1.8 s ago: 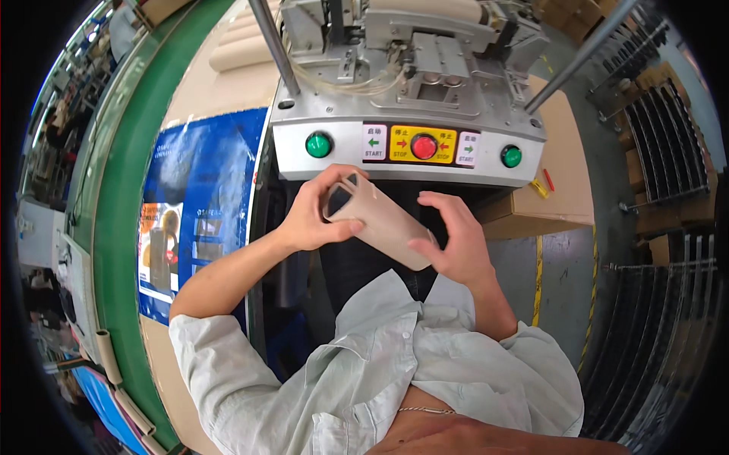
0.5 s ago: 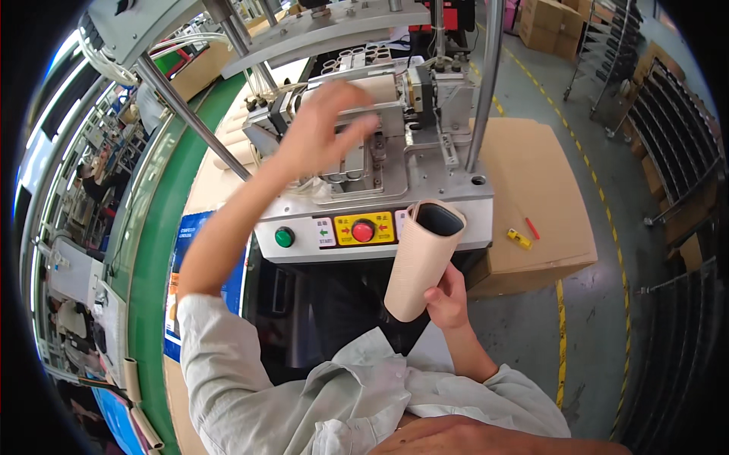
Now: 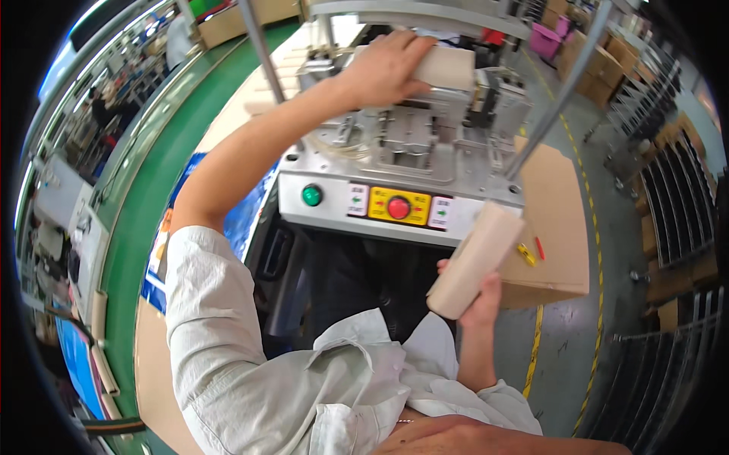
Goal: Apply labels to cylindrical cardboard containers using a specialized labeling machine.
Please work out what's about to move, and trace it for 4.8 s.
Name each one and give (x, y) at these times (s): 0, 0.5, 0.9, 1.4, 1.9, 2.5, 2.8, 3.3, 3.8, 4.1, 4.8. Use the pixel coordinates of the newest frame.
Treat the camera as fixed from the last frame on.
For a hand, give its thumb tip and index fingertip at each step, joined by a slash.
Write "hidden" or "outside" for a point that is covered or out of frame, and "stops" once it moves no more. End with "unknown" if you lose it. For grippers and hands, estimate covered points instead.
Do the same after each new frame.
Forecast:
beige tube sleeve: (476, 259) (404, 68) (394, 71) (385, 69) (386, 71) (388, 70) hidden hidden hidden hidden hidden
beige tube sleeve: (427, 68) (350, 297) (351, 282) (353, 286) (354, 287) (359, 296) (353, 284) (323, 241) stops
left hand: (421, 83)/(430, 47) (336, 305)/(353, 281) (337, 293)/(351, 270) (338, 296)/(353, 272) (338, 297)/(355, 272) (341, 305)/(365, 281) (338, 292)/(357, 267) (311, 255)/(317, 220) stops
right hand: (491, 271)/(465, 245) (453, 98)/(450, 51) (430, 80)/(419, 53) (418, 77)/(405, 54) (427, 84)/(412, 62) (418, 81)/(413, 64) (437, 104)/(437, 77) (474, 201)/(491, 164) (403, 240)/(399, 217) (346, 237)/(347, 226) (351, 236)/(348, 228)

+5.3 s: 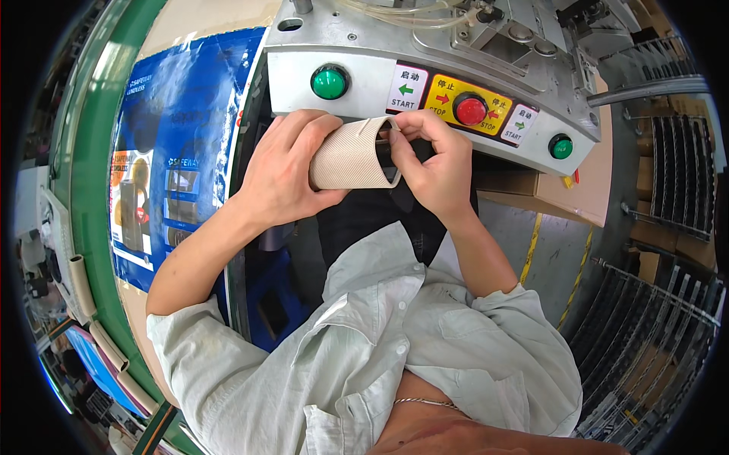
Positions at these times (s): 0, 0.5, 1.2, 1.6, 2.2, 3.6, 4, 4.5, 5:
beige tube sleeve: (344, 155) (289, 129) (138, 94) (192, 103) (193, 106) outside outside stops
beige tube sleeve: (82, 286) (82, 286) (82, 286) (82, 286) (82, 286) (82, 286) (82, 286) (73, 263) (64, 257)
left hand: (334, 179)/(340, 125) (323, 163)/(308, 107) (140, 71)/(215, 30) (157, 83)/(251, 45) (193, 92)/(254, 62) outside (91, 185)/(75, 193) (87, 263)/(87, 288) (74, 259)/(65, 262)
right hand: (389, 139)/(389, 128) (424, 120)/(392, 122) (342, 178)/(328, 191) (316, 164)/(302, 162) (302, 156)/(289, 138) (404, 162)/(401, 164) (402, 171)/(400, 172) (402, 171)/(399, 169) (391, 163)/(388, 160)

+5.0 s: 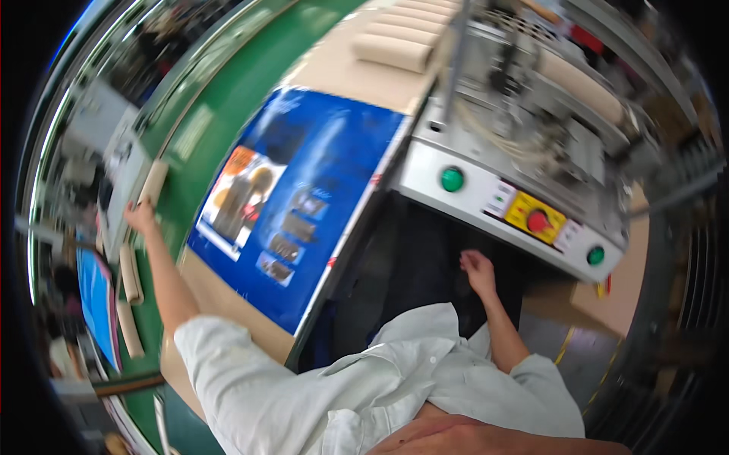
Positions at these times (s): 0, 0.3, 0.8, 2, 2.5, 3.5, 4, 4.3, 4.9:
beige tube sleeve: (579, 88) (579, 88) (599, 100) (453, 270) (454, 277) (453, 275) (453, 274) (458, 286) (462, 252)
beige tube sleeve: (151, 185) (413, 206) (542, 300) (581, 79) (577, 77) (581, 83) (577, 81) (584, 81) hidden
left hand: (147, 196)/(135, 191) (236, 169)/(262, 118) (600, 99)/(600, 79) (432, 276)/(459, 258) (432, 282)/(457, 264) unknown
right hand: (463, 259)/(461, 256) (435, 290)/(459, 242) (524, 311)/(528, 274) (597, 101)/(591, 65) (587, 98)/(580, 66) (590, 98)/(581, 71) (604, 77)/(599, 51) (617, 78)/(615, 55) (630, 129)/(638, 107)

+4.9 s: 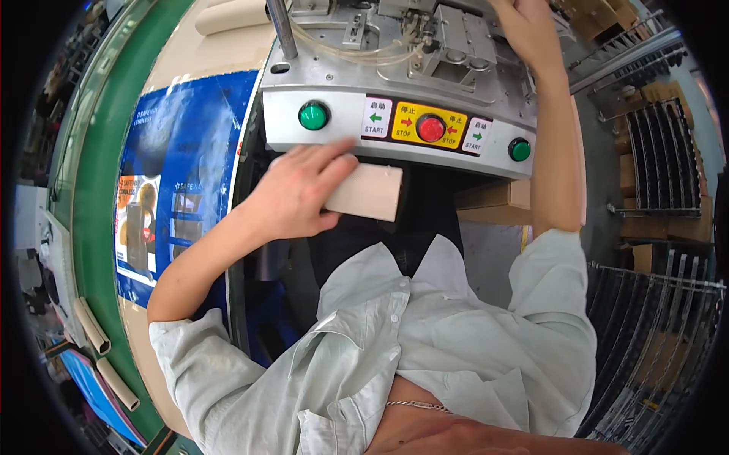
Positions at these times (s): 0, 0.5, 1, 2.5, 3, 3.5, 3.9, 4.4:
beige tube sleeve: (353, 189) (335, 168) (334, 165) (251, 129) (179, 64) (226, 26) stops
left hand: (332, 209)/(352, 171) (316, 192)/(326, 150) (315, 185)/(323, 146) (242, 121)/(280, 103) (212, 80)/(218, 47) (231, 42)/(239, 10) (236, 35)/(243, 3) (100, 173)/(81, 158)
right hand: (521, 5)/outside (510, 130)/(523, 94) (373, 162)/(368, 149) (398, 155)/(368, 161) (372, 198)/(368, 203) (385, 197)/(382, 202) stops

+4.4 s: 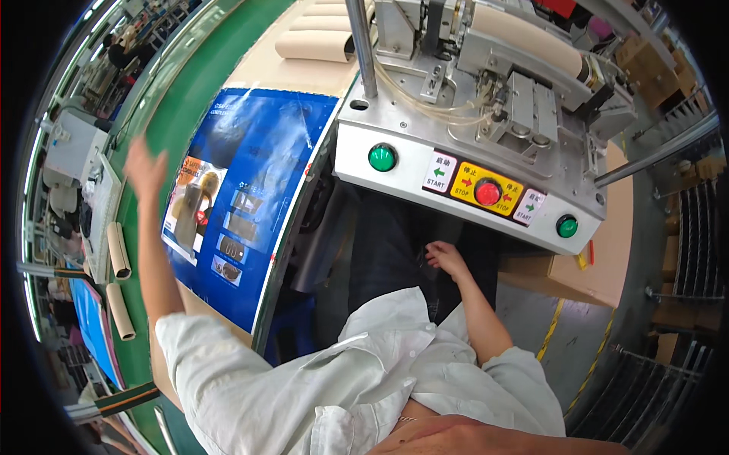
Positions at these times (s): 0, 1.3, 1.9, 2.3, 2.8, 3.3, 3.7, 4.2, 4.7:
beige tube sleeve: (527, 40) (527, 40) (527, 40) (527, 40) (527, 40) (526, 40) (518, 60) (385, 217) (393, 266)
beige tube sleeve: (118, 250) (115, 196) (405, 291) (434, 224) (426, 225) (501, 255) (513, 239) (495, 238) (497, 243)
left hand: (159, 149)/(143, 128) (99, 217)/(98, 215) (395, 246)/(413, 247) (404, 250)/(413, 206) (426, 246)/(425, 201) (524, 49)/(522, 26) (508, 96)/(506, 29) (365, 240)/(382, 188) (377, 274)/(396, 246)
right hand: (426, 246)/(423, 250) (418, 246)/(415, 246) (433, 316)/(398, 284) (417, 272)/(425, 221) (418, 281)/(428, 221) (518, 289)/(492, 234) (493, 287)/(532, 237) (481, 269)/(535, 231) (482, 268)/(532, 233)

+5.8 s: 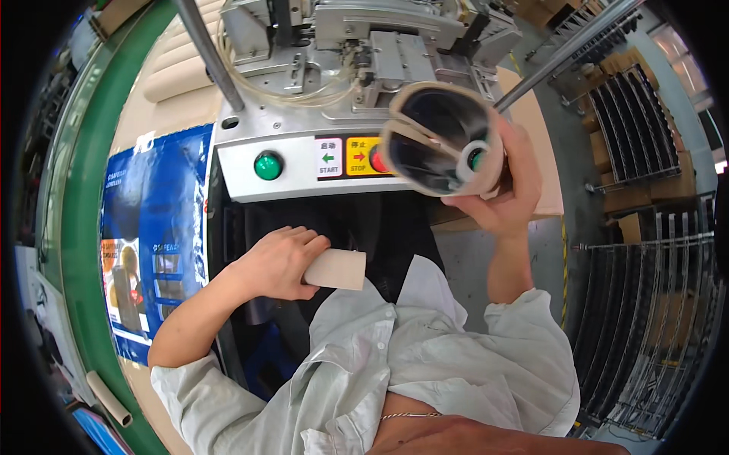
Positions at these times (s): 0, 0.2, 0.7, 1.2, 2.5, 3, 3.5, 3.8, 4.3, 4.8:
beige tube sleeve: (326, 268) (323, 263) (323, 266) (322, 265) (315, 285) (309, 270) (310, 244) (324, 266) (315, 257) (318, 259)
beige tube sleeve: (444, 141) (419, 157) (417, 147) (416, 140) (380, 214) (378, 217) (392, 201) (455, 72) outside outside
left hand: (312, 281)/(320, 248) (310, 278)/(319, 245) (311, 277)/(319, 245) (311, 275)/(319, 243) (296, 314)/(322, 254) (296, 299)/(314, 238) (307, 284)/(319, 221) (309, 295)/(326, 244) (312, 273)/(321, 241) (314, 277)/(322, 245)
right hand: (452, 199)/(486, 127) (429, 174)/(462, 122) (420, 177)/(452, 121) (416, 181)/(450, 117) (385, 238)/(402, 187) (383, 240)/(398, 189) (401, 226)/(422, 176) (455, 120)/(481, 49) outside outside

